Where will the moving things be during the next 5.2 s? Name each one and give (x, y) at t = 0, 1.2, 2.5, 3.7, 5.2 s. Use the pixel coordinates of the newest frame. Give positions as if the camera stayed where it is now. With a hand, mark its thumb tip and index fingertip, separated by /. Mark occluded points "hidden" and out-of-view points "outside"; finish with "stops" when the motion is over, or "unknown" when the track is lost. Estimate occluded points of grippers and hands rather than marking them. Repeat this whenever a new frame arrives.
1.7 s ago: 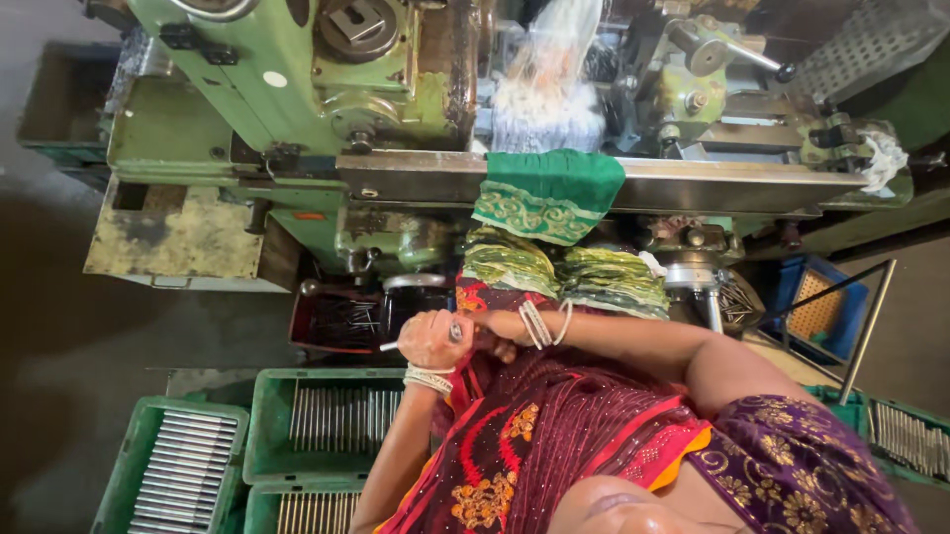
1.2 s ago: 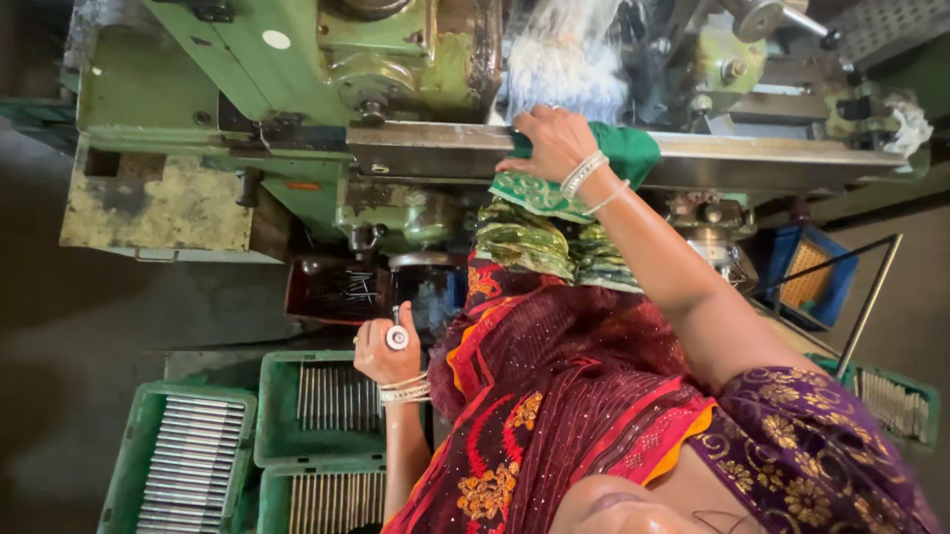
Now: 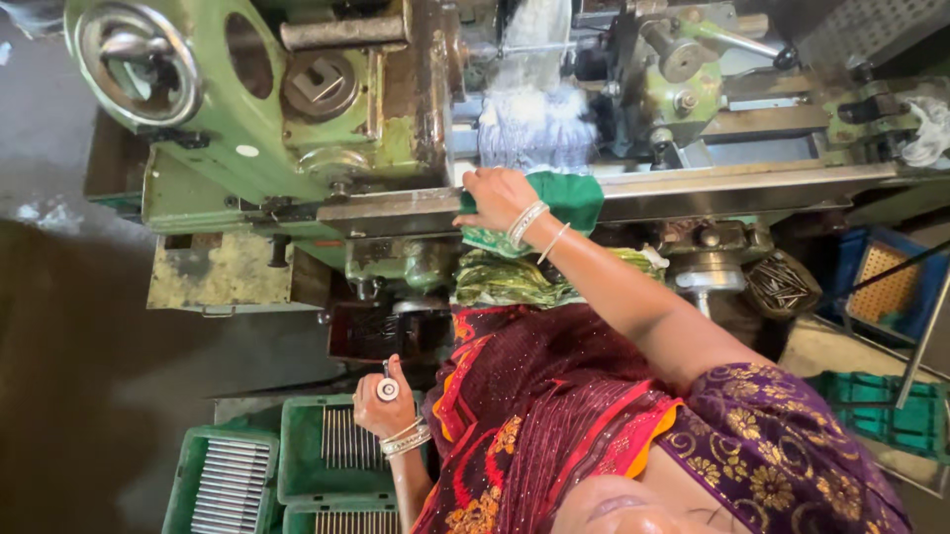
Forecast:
ring-shaped metal clamp with pin: (387, 389) hidden (520, 39) (501, 64) (502, 59)
steel shaft: (387, 390) hidden (554, 59) hidden (535, 55)
steel shaft: (520, 49) (520, 49) (520, 49) (546, 84) (546, 61)
metal lever with black knob: (747, 46) (733, 32) (730, 46) (731, 40) (722, 56)
left hand: (392, 355)/(386, 386) outside/(508, 26) (528, 15)/(533, 23) (506, 30)/(513, 58) (493, 30)/(516, 30)
right hand: (457, 224)/(478, 189) (766, 33)/(761, 21) (767, 46)/(766, 48) (766, 25)/(766, 35) (752, 69)/(757, 67)

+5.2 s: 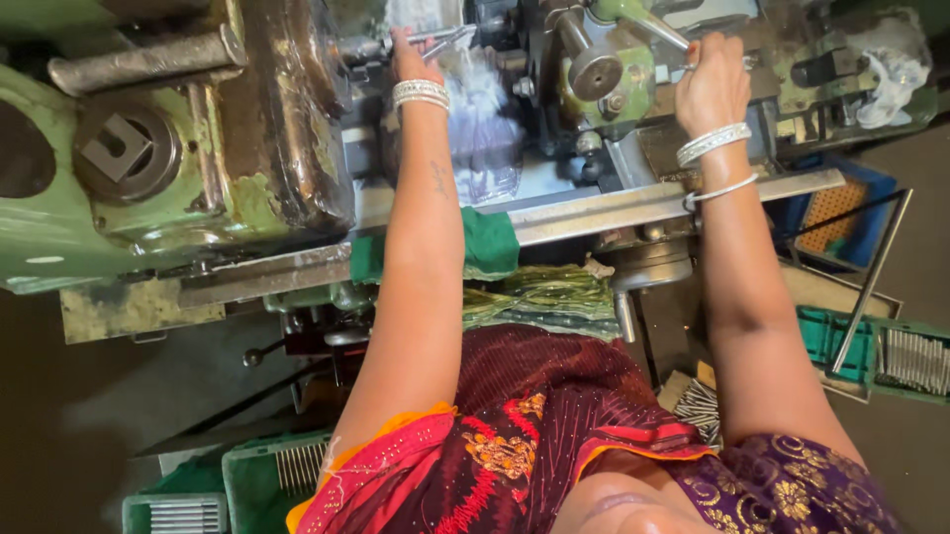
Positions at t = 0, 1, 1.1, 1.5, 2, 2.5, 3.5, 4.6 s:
ring-shaped metal clamp with pin: hidden hidden hidden hidden (195, 400) (300, 429) (384, 329) (378, 365)
steel shaft: (450, 42) hidden hidden hidden (199, 427) (285, 468) (315, 497) (348, 505)
metal lever with black knob: (661, 30) (682, 31) (682, 31) (682, 31) (682, 31) (682, 31) hidden hidden
left hand: (374, 7)/outside (463, 29)/(469, 21) (482, 71)/(460, 63) (462, 68)/(443, 54) (214, 383)/(200, 390) (307, 422)/(282, 426) (352, 463)/(341, 455) (374, 486)/(353, 469)

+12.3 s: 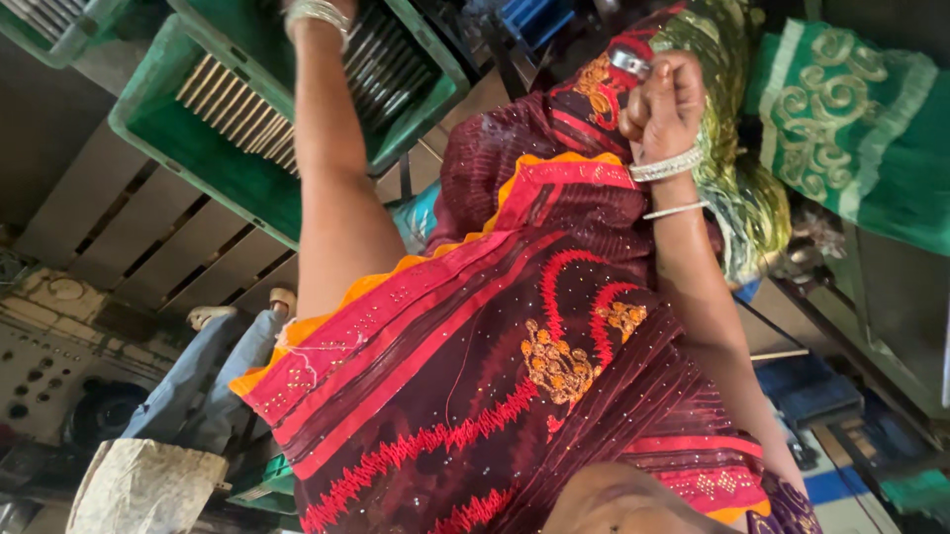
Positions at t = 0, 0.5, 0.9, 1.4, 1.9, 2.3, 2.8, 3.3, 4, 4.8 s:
ring-shaped metal clamp with pin: (629, 62) (621, 56) (623, 49) (625, 31) (616, 21) (608, 14) outside (698, 18) (732, 115) hidden
steel shaft: hidden hidden hidden hidden (318, 165) (372, 135) (466, 82) outside (661, 165) (778, 186)
right hand: (669, 69)/(657, 71) (658, 62)/(649, 66) (661, 52)/(648, 56) (660, 46)/(655, 48) (678, 37)/(669, 50) (639, 29)/(644, 30) (603, 2)/(590, 14) (709, 55)/(684, 69) (746, 140)/(742, 139) (804, 173)/(777, 171)

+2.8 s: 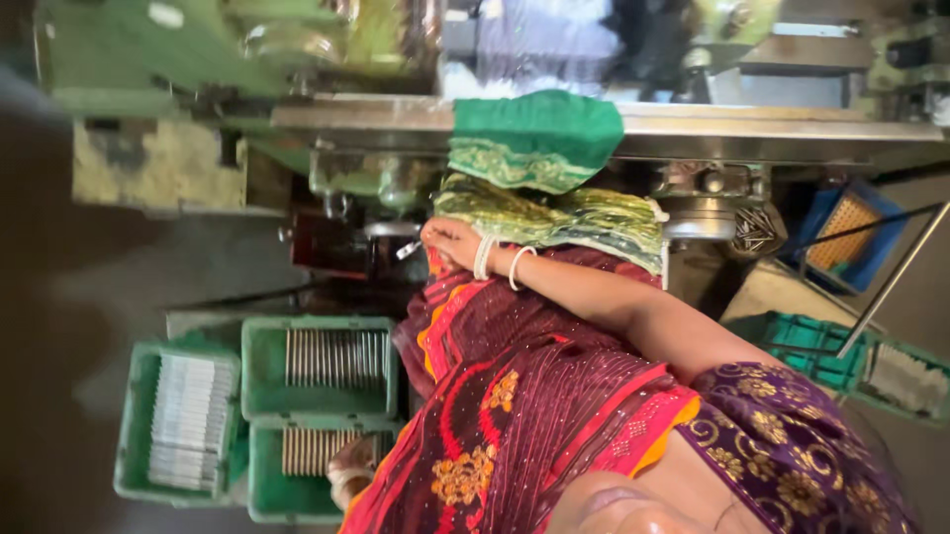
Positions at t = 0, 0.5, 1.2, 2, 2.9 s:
ring-shaped metal clamp with pin: (407, 249) (455, 195) (489, 211) hidden outside
steel shaft: (403, 331) (410, 232) (490, 265) (552, 207) outside
left hand: (340, 395)/(336, 402) (416, 246)/(414, 223) (495, 224)/(489, 204) (584, 191)/(537, 202) outside
right hand: (423, 234)/(426, 243) (482, 197)/(481, 213) (520, 208)/(519, 209) (580, 180)/(573, 194) outside

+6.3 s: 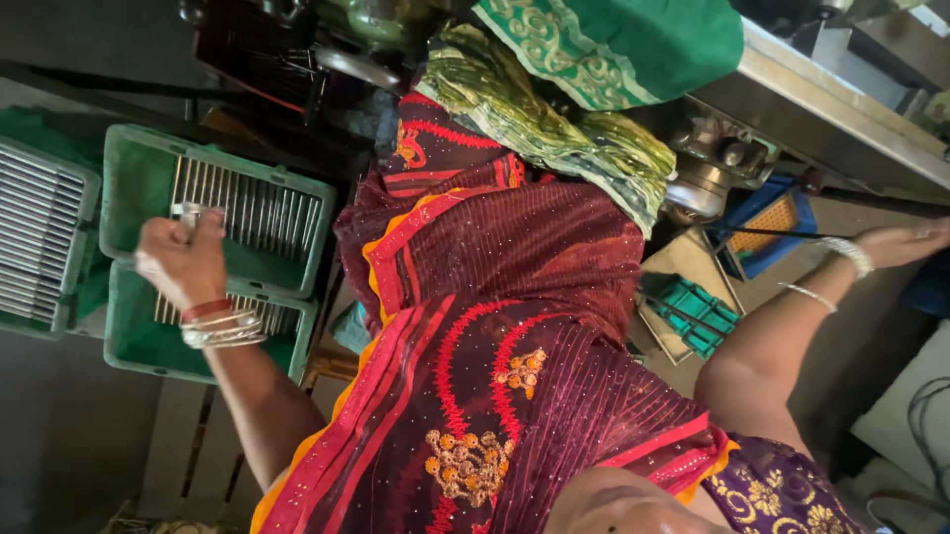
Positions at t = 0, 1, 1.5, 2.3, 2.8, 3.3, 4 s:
ring-shaped metal clamp with pin: (190, 217) (218, 66) (374, 129) (411, 61) (436, 54) (429, 61) (398, 62)
steel shaft: (190, 220) (216, 66) (368, 138) (369, 146) (295, 232) hidden hidden
left hand: (207, 214)/(185, 234) (242, 53)/(223, 50) (382, 135)/(353, 123) (382, 160)/(354, 143) (306, 218)/(302, 214) (251, 306)/(252, 326) (195, 297)/(202, 290)
right hand: (926, 220)/outside (699, 146)/(706, 131) (407, 97)/(405, 104) (449, 65)/(448, 52) (465, 58)/(467, 58) (456, 64)/(461, 67) (423, 61)/(424, 69)

